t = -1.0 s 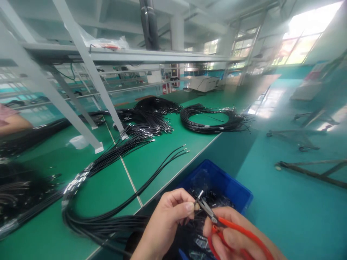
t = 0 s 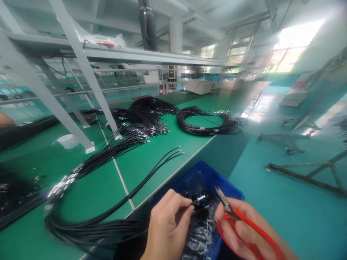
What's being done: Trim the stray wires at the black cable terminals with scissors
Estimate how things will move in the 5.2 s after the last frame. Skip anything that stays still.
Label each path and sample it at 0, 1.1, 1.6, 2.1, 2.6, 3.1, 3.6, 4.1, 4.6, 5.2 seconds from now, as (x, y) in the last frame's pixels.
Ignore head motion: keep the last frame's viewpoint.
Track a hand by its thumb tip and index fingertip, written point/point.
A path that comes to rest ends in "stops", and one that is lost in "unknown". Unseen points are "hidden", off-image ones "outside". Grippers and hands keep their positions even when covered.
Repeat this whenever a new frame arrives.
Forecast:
red-handled scissors: (234, 215) hidden (218, 227) (224, 207) (228, 200) (235, 204) (227, 202) (218, 202) (215, 198) (210, 199)
black cable with metal terminal: (194, 204) (192, 203) (199, 212) hidden hidden hidden hidden hidden hidden hidden
black cable with metal terminal: (163, 164) (163, 164) (163, 164) (155, 172) (215, 180) (223, 204) (210, 205) (197, 205) (187, 196) (193, 205)
left hand: (191, 205)/(195, 211) (190, 205)/(190, 211) (194, 213)/(197, 216) (150, 173)/(148, 175) (202, 179)/(208, 181) (213, 211)/(208, 214) (208, 211)/(202, 218) (196, 202)/(198, 205) (182, 196)/(187, 189) (194, 207)/(191, 215)

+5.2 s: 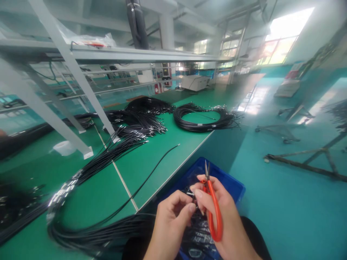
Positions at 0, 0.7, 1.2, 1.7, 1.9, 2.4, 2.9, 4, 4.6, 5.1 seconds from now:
red-handled scissors: (211, 194) (203, 210) (202, 219) (204, 214) (208, 214) (207, 214) (221, 203) (214, 213) (210, 209) (210, 213)
black cable with metal terminal: (194, 201) (192, 197) (187, 193) (193, 193) (192, 192) (193, 194) (197, 194) (192, 193) (191, 194) (190, 196)
left hand: (196, 203)/(194, 212) (194, 200)/(193, 207) (186, 196)/(188, 197) (191, 197)/(195, 200) (190, 195)/(193, 197) (190, 197)/(193, 200) (194, 197)/(196, 201) (195, 197)/(190, 200) (194, 197)/(190, 202) (192, 198)/(189, 201)
right hand: (195, 188)/(200, 179) (200, 198)/(199, 192) (189, 230)/(186, 220) (191, 220)/(190, 213) (196, 223)/(194, 216) (194, 217)/(194, 216) (205, 205)/(209, 192) (213, 221)/(201, 218) (208, 216)/(198, 214) (208, 222)/(196, 220)

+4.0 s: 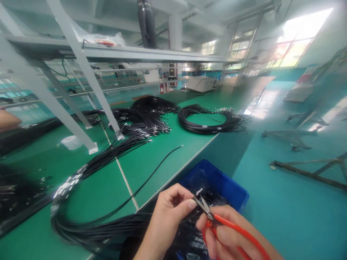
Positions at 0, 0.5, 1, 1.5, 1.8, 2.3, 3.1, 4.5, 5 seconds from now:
red-handled scissors: (217, 220) (213, 215) (213, 219) (210, 226) (208, 230) (213, 200) (213, 200) (211, 200) (244, 192)
black cable with metal terminal: (195, 198) (194, 199) (193, 200) (194, 201) (192, 198) (195, 202) (192, 203) (188, 204) (185, 180)
left hand: (198, 201)/(193, 204) (197, 202)/(192, 206) (195, 202)/(191, 205) (196, 202)/(192, 206) (194, 201)/(190, 204) (198, 207)/(192, 212) (194, 204)/(191, 212) (188, 204)/(187, 214) (184, 181)/(183, 187)
right hand: (216, 229)/(203, 224) (211, 223)/(200, 219) (211, 229)/(197, 225) unknown

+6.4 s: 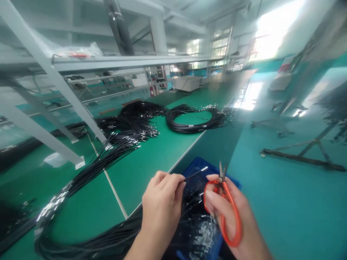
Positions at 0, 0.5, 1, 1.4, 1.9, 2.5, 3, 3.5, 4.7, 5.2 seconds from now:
red-handled scissors: (226, 194) (220, 197) (205, 199) (200, 202) (199, 199) (199, 198) (203, 204) (187, 218) (188, 223) (186, 226)
black cable with metal terminal: (188, 178) (186, 213) (173, 212) (159, 217) (154, 212) (161, 214) (166, 212) (163, 211) (166, 198) (168, 197)
left hand: (184, 185)/(188, 185) (186, 215)/(186, 225) (183, 211)/(184, 216) (179, 202)/(180, 209) (172, 202)/(174, 201) (179, 211)/(178, 219) (179, 209)/(176, 215) (176, 207)/(173, 216) (174, 200)/(174, 202) (174, 201)/(176, 202)
right hand: (209, 187)/(211, 177) (200, 192)/(205, 180) (190, 197)/(193, 188) (181, 203)/(187, 192) (187, 199)/(187, 189) (183, 196)/(186, 188) (184, 199)/(190, 186) (184, 206)/(182, 196) (178, 225)/(181, 225) (176, 231)/(183, 225)

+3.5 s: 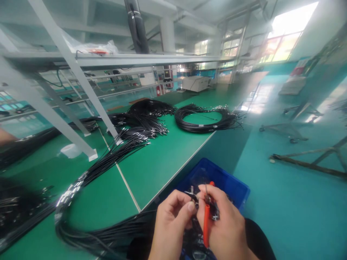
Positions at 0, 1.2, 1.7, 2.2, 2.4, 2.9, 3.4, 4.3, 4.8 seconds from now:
red-handled scissors: (207, 212) (207, 217) (204, 221) (217, 200) (216, 202) (217, 198) (212, 207) (207, 215) (206, 212)
black cable with metal terminal: (195, 200) (188, 192) (189, 193) (201, 201) (198, 202) (197, 199) (198, 201) (184, 196) (185, 198)
left hand: (194, 201)/(191, 210) (190, 195)/(190, 196) (190, 196)/(192, 197) (201, 205)/(204, 210) (200, 204)/(201, 211) (199, 205)/(198, 211) (197, 206)/(201, 213) (184, 198)/(186, 204) (184, 199)/(186, 206)
right hand: (202, 200)/(201, 190) (200, 218)/(198, 219) (194, 225)/(200, 220) (201, 191)/(209, 183) (200, 197)/(207, 189) (200, 194)/(207, 184) (202, 194)/(206, 187) (208, 231)/(198, 229) (202, 226)/(195, 219)

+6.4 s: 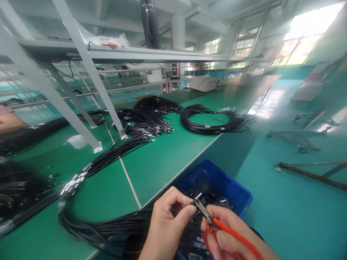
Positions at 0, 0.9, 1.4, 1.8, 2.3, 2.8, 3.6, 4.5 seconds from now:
red-handled scissors: hidden (248, 206) (264, 198) (237, 191) (242, 207) (233, 207) (221, 204) (217, 201)
black cable with metal terminal: (194, 203) (199, 194) hidden hidden hidden hidden hidden hidden
black cable with metal terminal: hidden hidden (189, 198) (194, 199) (210, 208) (210, 211) (200, 207) (198, 202)
left hand: (193, 206)/(192, 213) (194, 187)/(193, 192) (192, 195)/(189, 190) (192, 202)/(194, 210) (211, 215)/(211, 224) (209, 216)/(207, 228) (200, 203)/(200, 208) (199, 209)/(199, 213)

